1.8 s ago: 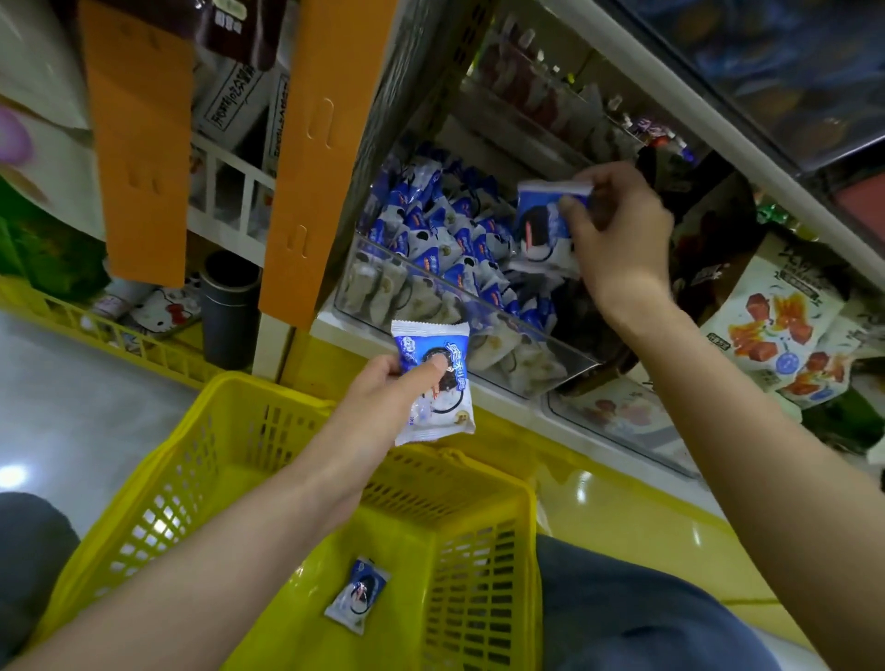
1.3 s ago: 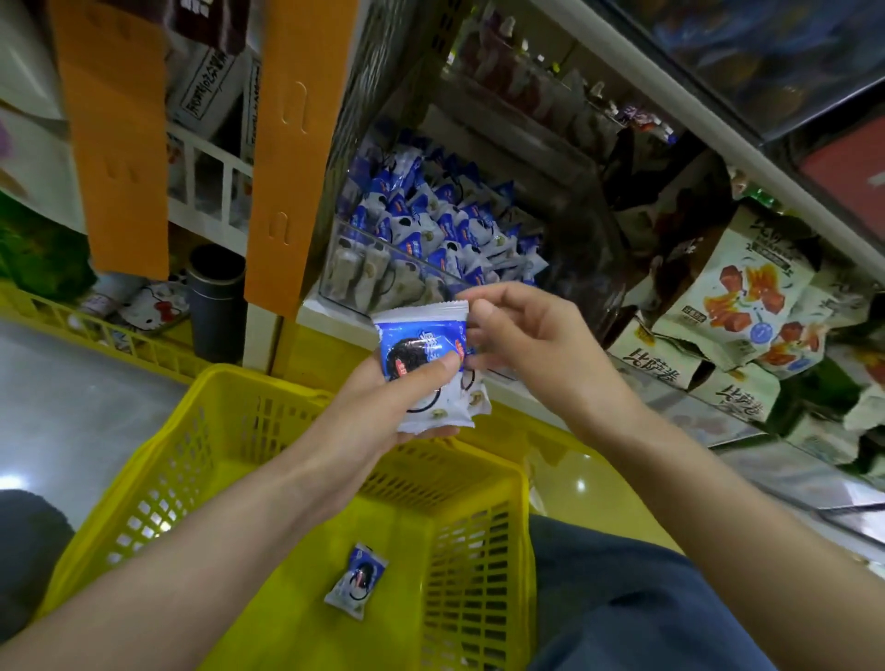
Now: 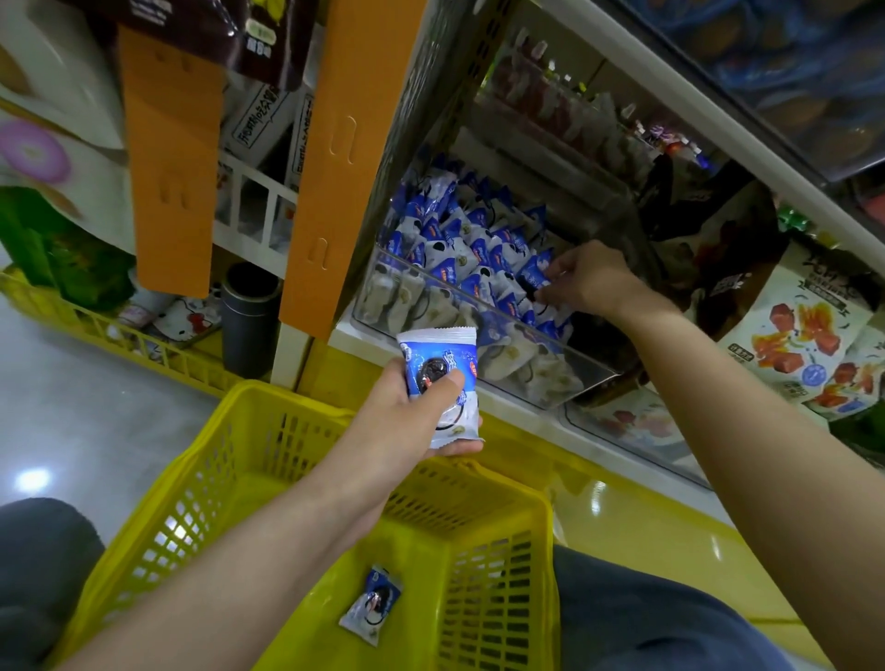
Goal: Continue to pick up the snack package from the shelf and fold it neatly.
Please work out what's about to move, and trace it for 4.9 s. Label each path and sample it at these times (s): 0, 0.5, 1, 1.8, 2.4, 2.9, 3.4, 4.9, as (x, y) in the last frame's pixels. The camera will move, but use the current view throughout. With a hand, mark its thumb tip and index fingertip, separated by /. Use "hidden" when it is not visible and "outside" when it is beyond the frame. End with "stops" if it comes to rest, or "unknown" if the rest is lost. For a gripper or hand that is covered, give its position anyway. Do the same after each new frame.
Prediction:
blue and white cookie packet: (441, 385) (447, 399) (440, 480) (454, 493) (436, 524) (442, 556) (446, 495) (457, 506)
left hand: (462, 370)/(458, 359) (465, 385)/(465, 371) (456, 473)/(446, 449) (455, 489)/(444, 475) (436, 475)/(448, 492) (447, 485)/(445, 511) (423, 456)/(444, 499) (443, 493)/(451, 467)
right hand: (533, 289)/(542, 274) (527, 253)/(526, 253) (454, 443)/(454, 460) (479, 464)/(480, 473) (428, 501)/(436, 470) (449, 496)/(452, 501) (459, 515)/(460, 515) (437, 513)/(446, 482)

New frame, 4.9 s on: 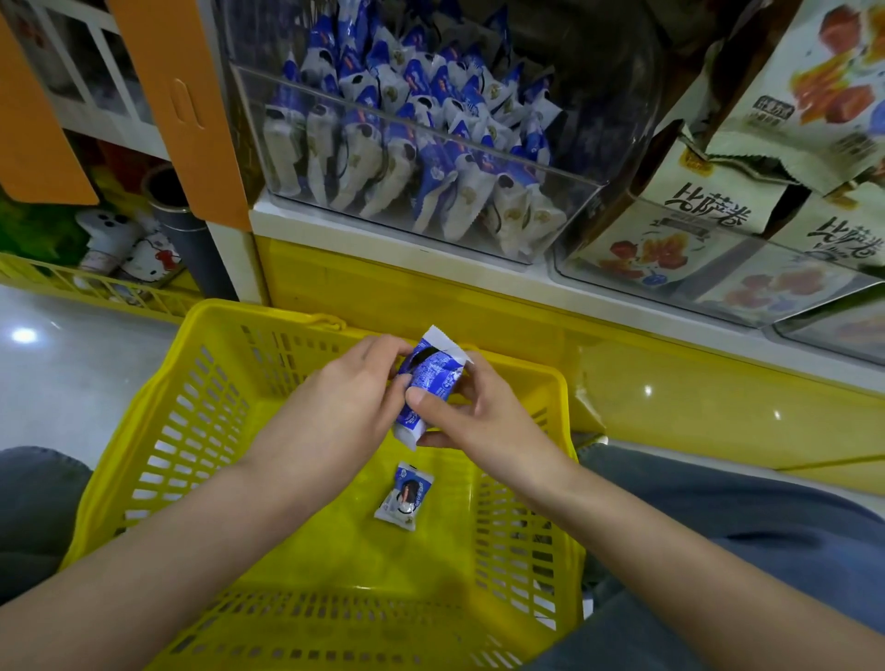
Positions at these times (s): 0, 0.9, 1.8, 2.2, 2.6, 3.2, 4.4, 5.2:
blue and white cookie packet: (429, 383) (439, 376) (418, 309) (411, 263) (405, 206) (385, 206) outside (519, 106)
crumpled blue and white cookie packet: hidden hidden hidden hidden hidden (509, 63) (335, 222) (314, 211)
left hand: (409, 371)/(418, 344) (475, 376)/(470, 354) (416, 304)/(423, 273) (425, 271)/(432, 251) (417, 209)/(417, 199) (388, 193)/(390, 188) (417, 216)/(419, 185) (406, 209)/(406, 178)
right hand: (403, 392)/(414, 361) (403, 402)/(439, 347) (435, 309)/(431, 284) (430, 292)/(429, 240) (515, 72)/(518, 57) (538, 26)/(537, 25) outside (494, 102)/(504, 112)

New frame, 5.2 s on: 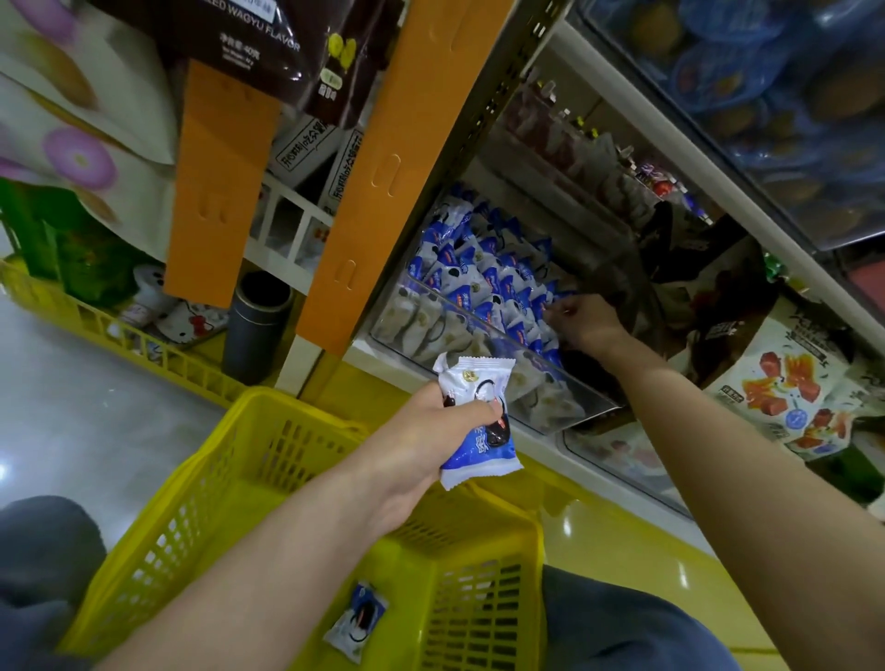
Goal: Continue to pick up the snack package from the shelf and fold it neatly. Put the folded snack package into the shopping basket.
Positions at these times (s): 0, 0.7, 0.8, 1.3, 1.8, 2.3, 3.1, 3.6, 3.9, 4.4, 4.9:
crumpled blue and white cookie packet: (476, 418) (455, 492) (445, 509) (441, 526) (443, 563) (349, 575) (318, 609) stops
blue and white cookie packet: (449, 219) (449, 219) (449, 219) (449, 219) (449, 219) (449, 219) (449, 219) (449, 219) (449, 219) (451, 223) (554, 268)
left hand: (502, 402)/(507, 382) (488, 487)/(486, 465) (481, 492)/(473, 469) (444, 466)/(451, 481) (464, 589)/(464, 561) (369, 593)/(356, 563) (359, 554)/(351, 530) (491, 384)/(490, 349) (455, 327)/(449, 304) (452, 324)/(451, 308) (499, 367)/(502, 340)
right hand: (541, 309)/(543, 313) (490, 447)/(485, 438) (471, 467)/(467, 480) (475, 479)/(475, 492) (494, 537)/(495, 541) (539, 566)/(536, 551) (536, 572)/(537, 552) (577, 415)/(564, 396) (516, 253)/(509, 236) (457, 203)/(462, 216) (587, 264)/(589, 269)

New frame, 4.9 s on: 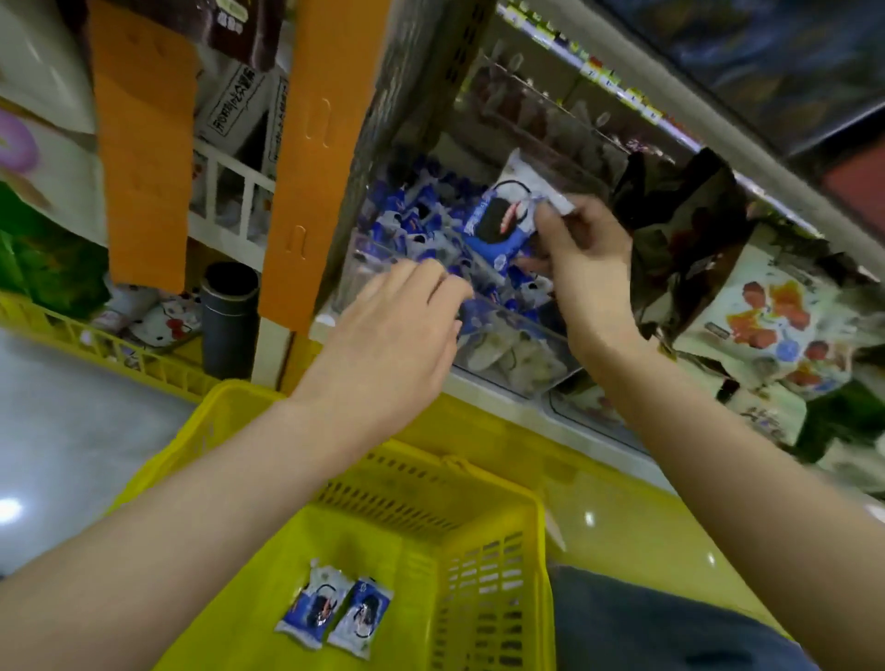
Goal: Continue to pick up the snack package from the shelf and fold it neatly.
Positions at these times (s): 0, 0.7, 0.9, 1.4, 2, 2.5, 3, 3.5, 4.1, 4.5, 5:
blue and white cookie packet: (512, 212) (442, 521) (420, 533) (424, 543) (441, 474) (447, 511) (428, 539) (444, 468) (449, 467) (460, 481) (454, 478)
left hand: (457, 316)/(462, 291) (446, 484)/(444, 509) (441, 500)/(434, 509) (430, 480)/(425, 522) (433, 470)/(423, 439) (439, 478)/(442, 472) (437, 479)/(436, 497) (414, 436)/(439, 484) (437, 465)/(456, 463) (466, 497)/(474, 447) (463, 479)/(447, 466)
right hand: (545, 201)/(545, 205) (461, 503)/(465, 500) (438, 526)/(434, 503) (436, 499)/(437, 502) (462, 483)/(460, 485) (425, 520)/(442, 490) (431, 496)/(443, 500) (464, 475)/(465, 473) (459, 470)/(459, 441) (490, 458)/(477, 437) (459, 471)/(455, 441)

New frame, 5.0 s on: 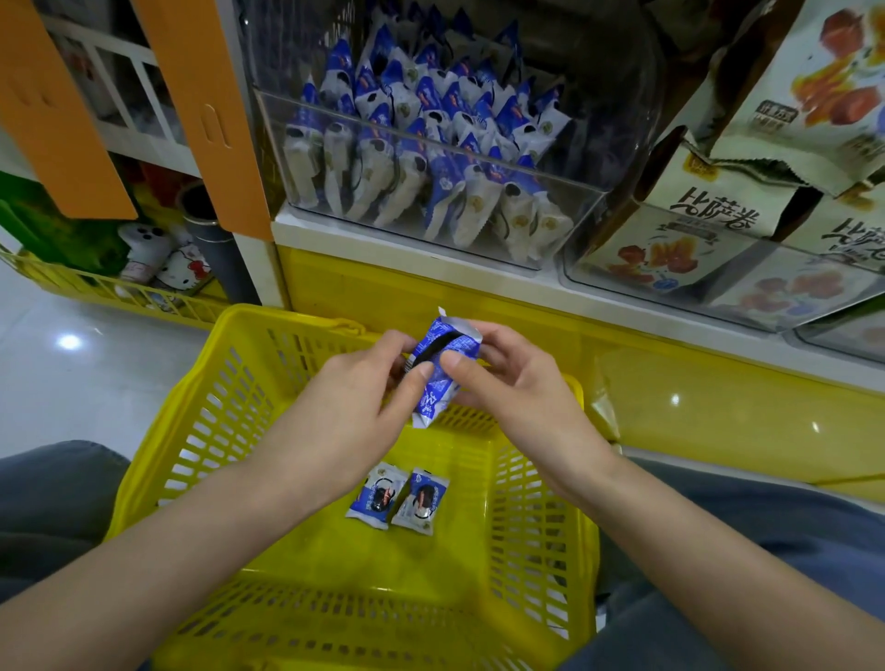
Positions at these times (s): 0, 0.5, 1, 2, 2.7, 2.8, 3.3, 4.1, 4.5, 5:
blue and white cookie packet: (440, 365) (426, 385) (445, 366) (420, 315) (313, 160) (304, 147) (292, 132) (353, 238) (383, 133) outside
blue and white cookie packet: hidden hidden hidden hidden hidden hidden (374, 45) (322, 189) (318, 180) (284, 168)
left hand: (438, 363)/(434, 354) (417, 350)/(409, 371) (427, 365)/(447, 332) (421, 313)/(420, 298) (318, 152)/(317, 123) (313, 138)/(308, 108) (301, 121)/(294, 85) (357, 155)/(418, 162) (355, 167)/(371, 132) (294, 144)/(299, 117)
right hand: (442, 357)/(438, 326) (415, 381)/(420, 341) (452, 344)/(437, 330) (428, 328)/(432, 311) outside (378, 10)/(389, 10) (375, 50)/(397, 70) (342, 183)/(344, 182) (371, 149)/(356, 119) outside

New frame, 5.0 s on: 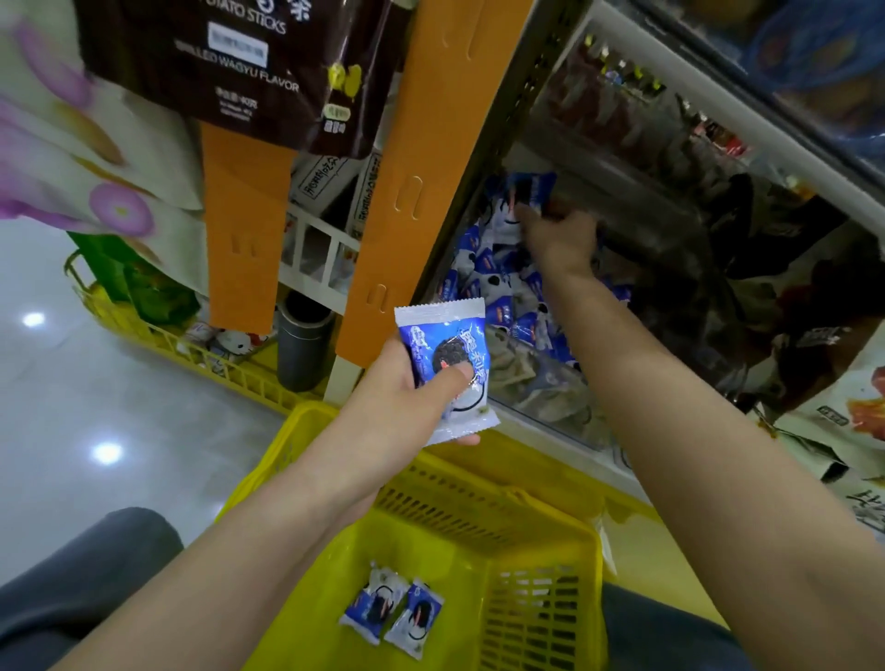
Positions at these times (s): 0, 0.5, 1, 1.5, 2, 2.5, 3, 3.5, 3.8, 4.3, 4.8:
blue and white cookie packet: (520, 205) (500, 220) hidden hidden hidden hidden hidden hidden hidden hidden hidden
blue and white cookie packet: (449, 369) (459, 372) (476, 404) (481, 505) (503, 480) (487, 505) (501, 556) (509, 488) (498, 472) (525, 506) (520, 514)
left hand: (471, 363)/(466, 326) (478, 363)/(468, 319) (476, 368)/(495, 356) (492, 448)/(493, 461) (503, 485)/(482, 458) (489, 484)/(495, 485) (497, 485)/(503, 509) (496, 459)/(508, 496) (490, 477)/(501, 461) (530, 519)/(519, 487) (505, 502)/(514, 483)
right hand: (521, 202)/(526, 206) (487, 226)/(495, 243) (543, 245)/(525, 234) (499, 461)/(499, 473) (531, 451)/(536, 467) (468, 537)/(485, 466) (506, 500)/(508, 500) (533, 503)/(532, 498) (531, 507)/(527, 479) (533, 495)/(520, 489) (519, 499)/(506, 477)

